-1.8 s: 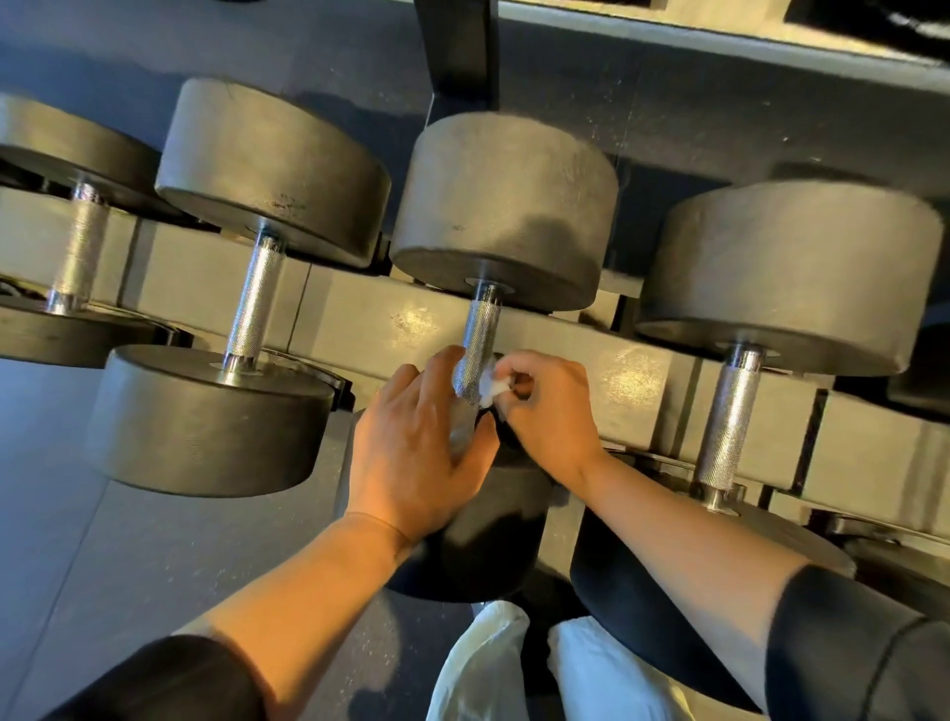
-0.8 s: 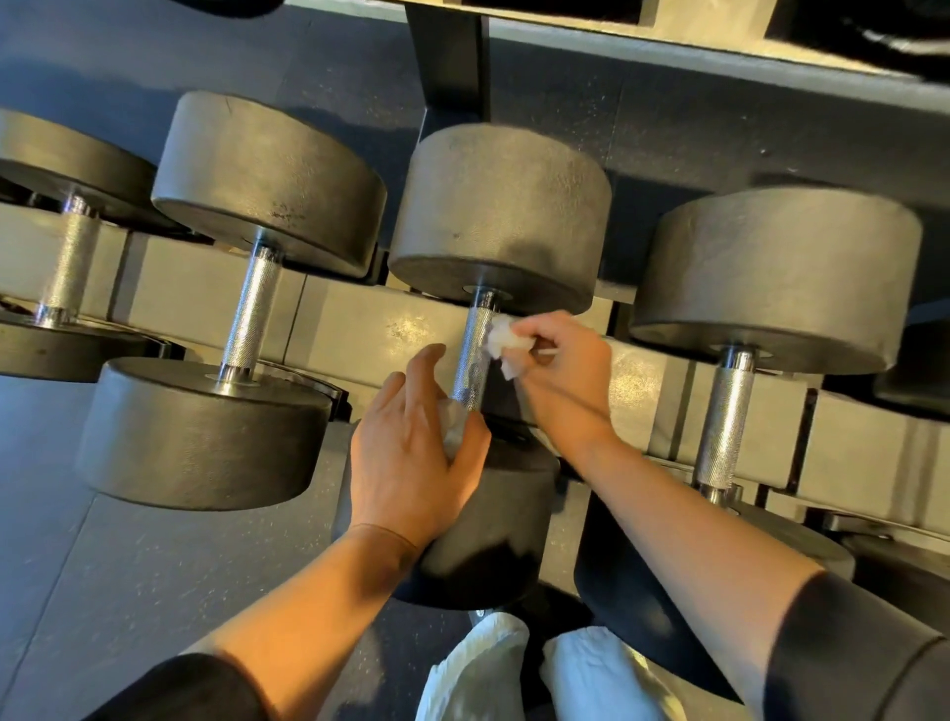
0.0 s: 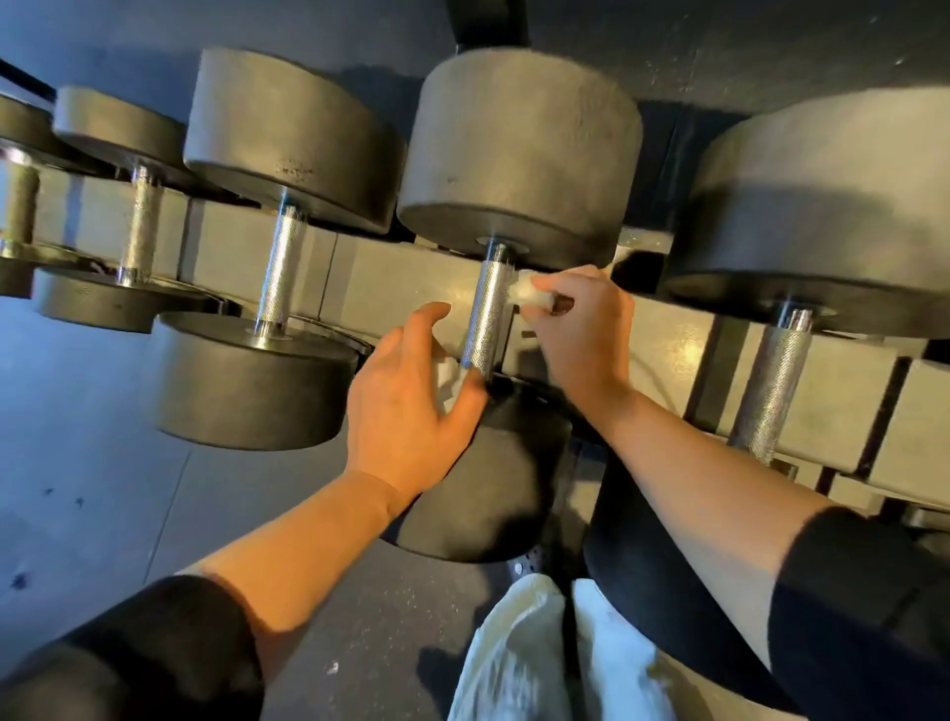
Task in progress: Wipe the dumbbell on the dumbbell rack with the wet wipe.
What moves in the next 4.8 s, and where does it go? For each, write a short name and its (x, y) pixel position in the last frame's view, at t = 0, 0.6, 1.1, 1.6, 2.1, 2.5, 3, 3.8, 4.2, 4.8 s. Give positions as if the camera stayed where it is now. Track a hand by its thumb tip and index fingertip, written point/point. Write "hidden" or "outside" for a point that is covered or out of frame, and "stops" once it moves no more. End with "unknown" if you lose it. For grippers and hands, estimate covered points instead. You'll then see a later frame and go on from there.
crumpled white wet wipe: (530, 293) (496, 359) (496, 278) (477, 358) (466, 296) (456, 368) (466, 290) (346, 288) (312, 258) (287, 304)
wadded white wet wipe: (447, 382) (448, 383) (447, 384) (364, 365) (361, 378) (368, 383) (358, 383) (264, 341) (209, 322) (205, 323)
left hand: (480, 366)/(447, 304) (486, 363)/(453, 313) (478, 372)/(450, 308) (393, 358)/(374, 299) (388, 386)/(383, 315) (391, 389)/(380, 314) (362, 389)/(387, 314) (288, 344)/(266, 275) (233, 311)/(208, 253) (228, 305)/(211, 258)
right hand: (529, 301)/(529, 282) (496, 362)/(496, 350) (512, 299)/(492, 276) (512, 348)/(488, 314) (490, 313)/(465, 304) (471, 373)/(449, 357) (466, 333)/(463, 330) (364, 277)/(340, 267) (308, 269)/(307, 241) (276, 300)/(269, 291)

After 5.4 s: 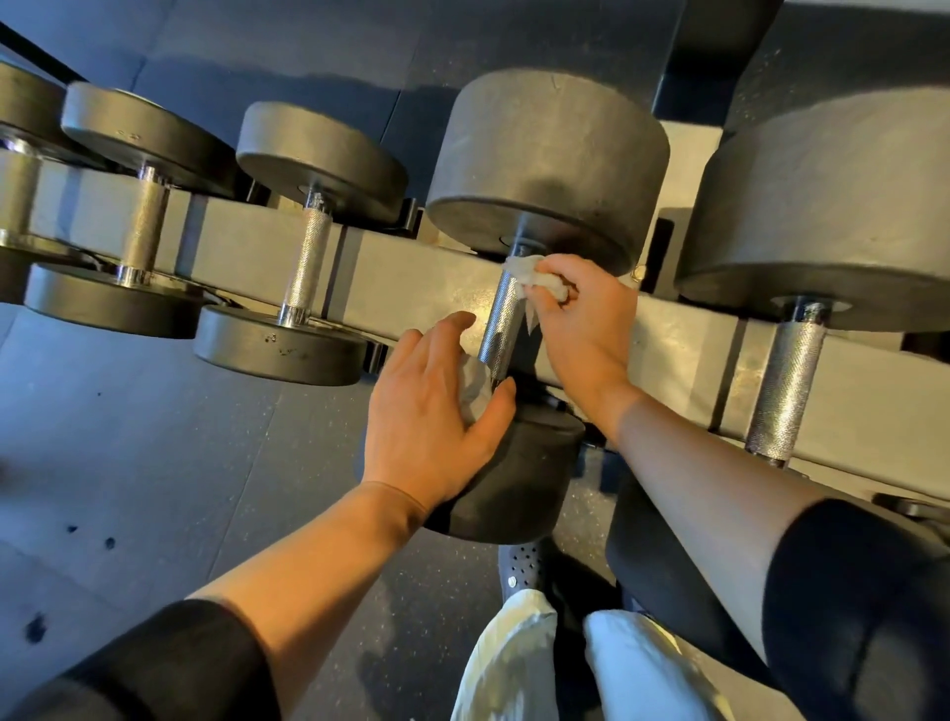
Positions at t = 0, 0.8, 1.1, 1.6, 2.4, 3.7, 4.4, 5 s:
crumpled white wet wipe: (534, 278) (474, 326) (482, 351) (463, 265) (457, 292) (345, 267) (327, 250) (327, 236)
wadded white wet wipe: (473, 388) (464, 382) (462, 380) (403, 322) (345, 334) (260, 287) (254, 292) (249, 291)
left hand: (515, 375)/(472, 318) (503, 365)/(457, 317) (505, 365)/(456, 318) (440, 323)/(405, 263) (354, 345)/(336, 287) (281, 273)/(262, 236) (274, 277)/(261, 245) (270, 272)/(251, 238)
right hand: (530, 281)/(526, 265) (511, 348)/(486, 335) (507, 376)/(482, 366) (502, 291)/(486, 295) (486, 318)/(468, 314) (363, 268)/(345, 260) (322, 248)/(315, 235) (321, 236)/(325, 220)

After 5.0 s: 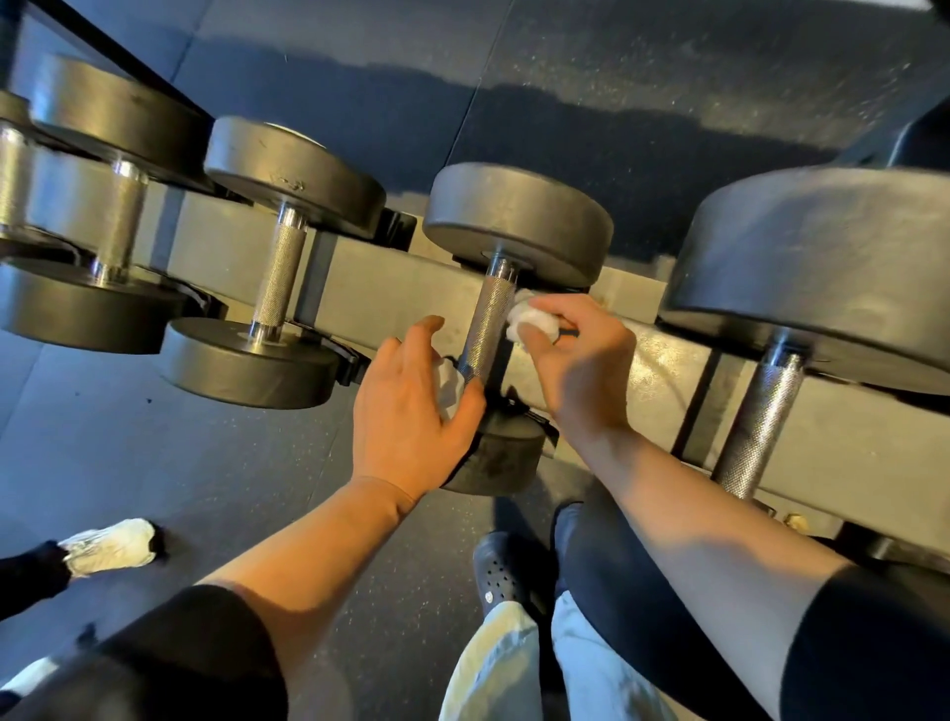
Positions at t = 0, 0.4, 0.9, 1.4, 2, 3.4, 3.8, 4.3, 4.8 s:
crumpled white wet wipe: (530, 318) (506, 341) (513, 294) (482, 356) (477, 293) (453, 331) (410, 324) (303, 240) (279, 305)
wadded white wet wipe: (448, 387) (444, 387) (441, 385) (424, 386) (335, 345) hidden (292, 331) (215, 304) (209, 303)
left hand: (482, 371)/(442, 318) (477, 368)/(438, 319) (469, 367)/(431, 315) (449, 372)/(426, 322) (349, 347)/(334, 290) (295, 317)/(297, 286) (286, 332)/(287, 297) (221, 293)/(233, 265) (221, 287)/(229, 263)
right hand: (524, 318)/(527, 298) (502, 347)/(497, 325) (516, 316)/(509, 292) (489, 370)/(467, 356) (489, 325)/(467, 302) (471, 355)/(456, 349) (433, 341)/(407, 322) (310, 251)/(296, 230) (282, 320)/(267, 303)

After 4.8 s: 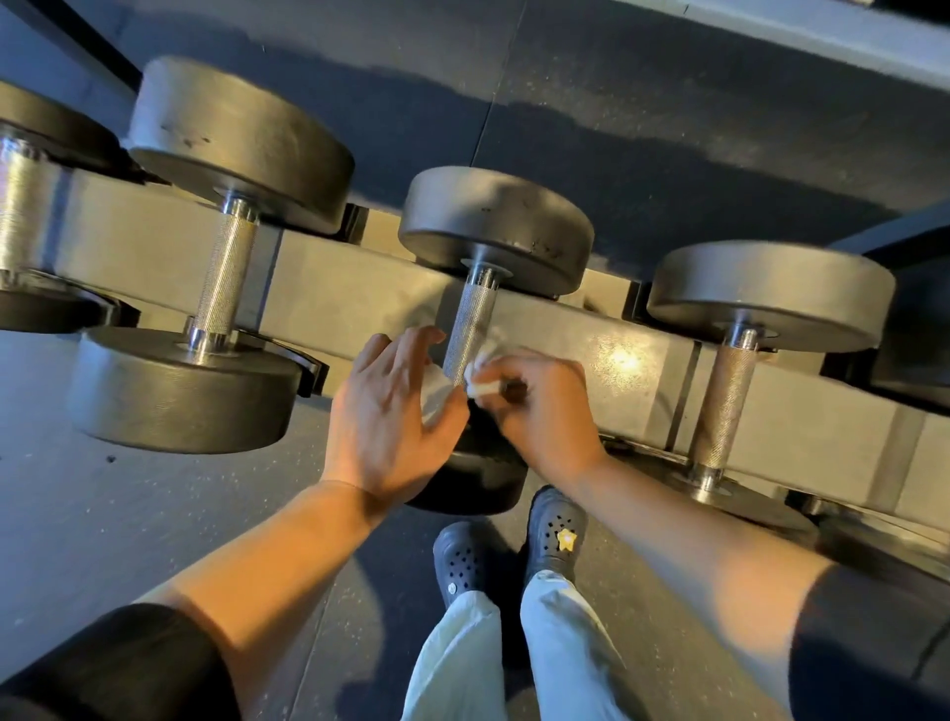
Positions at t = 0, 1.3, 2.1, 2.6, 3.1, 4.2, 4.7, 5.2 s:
crumpled white wet wipe: (481, 381) (476, 305) (487, 364) (498, 326) (479, 310) (445, 291) (422, 369) (433, 306)
wadded white wet wipe: (433, 392) (431, 391) (429, 391) (430, 392) (402, 370) (332, 366) (332, 381) (334, 381)
left hand: (464, 376)/(439, 338) (454, 386)/(432, 329) (459, 385)/(430, 337) (459, 390)/(438, 330) (432, 365)/(409, 313) (346, 375)/(340, 308) (355, 410)/(343, 337) (362, 402)/(355, 325)
right hand: (482, 398)/(468, 380) (485, 322)/(470, 300) (481, 375)/(472, 354) (490, 339)/(492, 325) (480, 323)/(476, 290) (466, 348)/(449, 318) (455, 390)/(431, 374) (478, 369)/(449, 341)

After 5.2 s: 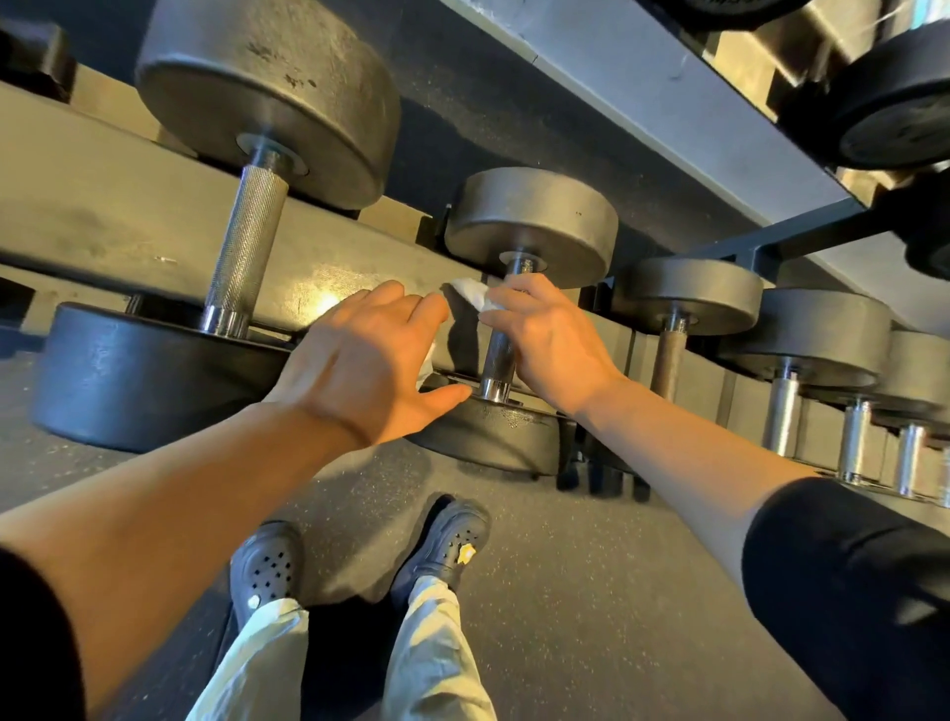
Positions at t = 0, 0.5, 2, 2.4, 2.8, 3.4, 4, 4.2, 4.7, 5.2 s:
crumpled white wet wipe: (473, 294) (462, 353) (289, 227) (270, 317) (280, 178) (252, 300) (265, 279) (313, 232) (292, 245) (238, 190)
wadded white wet wipe: (426, 364) (421, 367) (230, 323) (228, 323) (220, 311) (212, 309) (205, 313) (206, 312) (209, 305) outside
left hand: (471, 382)/(442, 309) (463, 389)/(432, 324) (282, 307)/(232, 264) (285, 301)/(231, 267) (270, 302)/(218, 262) (245, 293)/(212, 258) (240, 298)/(208, 265) (238, 305)/(210, 268) (249, 296)/(213, 263) (2, 182)/(12, 145)
right hand: (519, 352)/(491, 327) (519, 367)/(487, 364) (278, 222)/(273, 213) (266, 310)/(259, 315) (282, 190)/(279, 158) (247, 308)/(238, 296) (253, 296)/(241, 282) (300, 232)/(302, 218) (269, 251)/(273, 224) (261, 250)/(211, 219)

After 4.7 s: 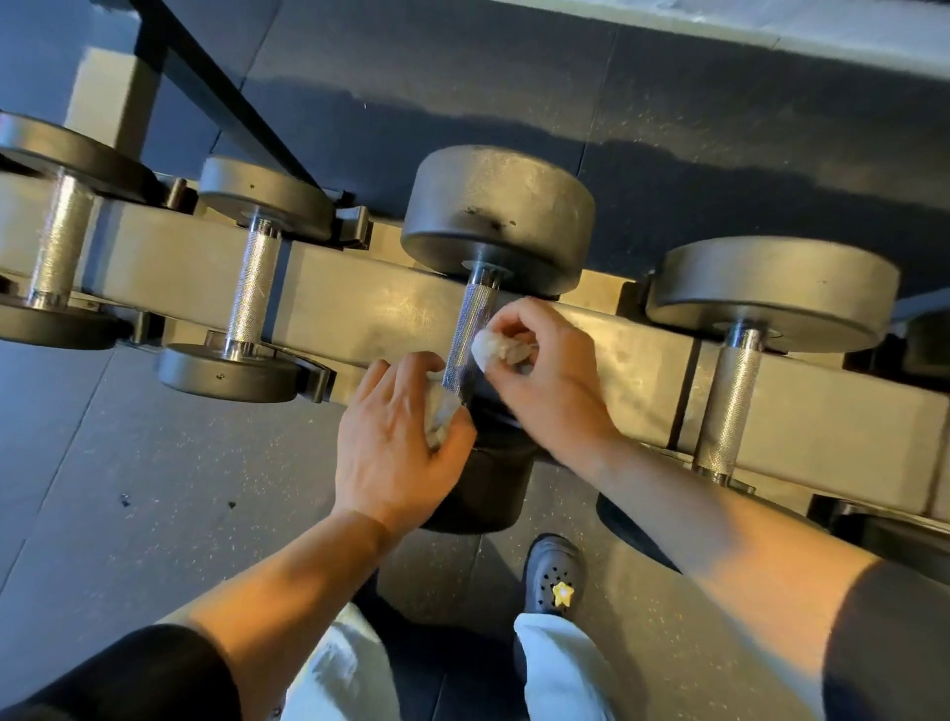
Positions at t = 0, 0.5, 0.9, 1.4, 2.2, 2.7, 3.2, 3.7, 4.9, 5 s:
crumpled white wet wipe: (499, 349) (461, 306) (429, 352) (455, 322) (409, 376) (286, 249) (261, 280) (257, 284) (253, 328) (244, 317)
wadded white wet wipe: (439, 409) (320, 352) (277, 326) (286, 351) (290, 354) (210, 322) (202, 321) stops
left hand: (465, 402)/(443, 373) (333, 346)/(339, 311) (293, 330)/(292, 274) (286, 359)/(291, 326) (294, 351)/(295, 318) (227, 312)/(217, 286) (209, 318)/(218, 294) stops
right hand: (482, 355)/(485, 335) (477, 351)/(443, 331) (443, 368)/(419, 354) (464, 382)/(437, 363) (423, 382)/(399, 375) (289, 254)/(282, 240) (262, 284)/(243, 275) (251, 296)/(249, 279) (250, 350)/(232, 334) (244, 329)/(225, 311)

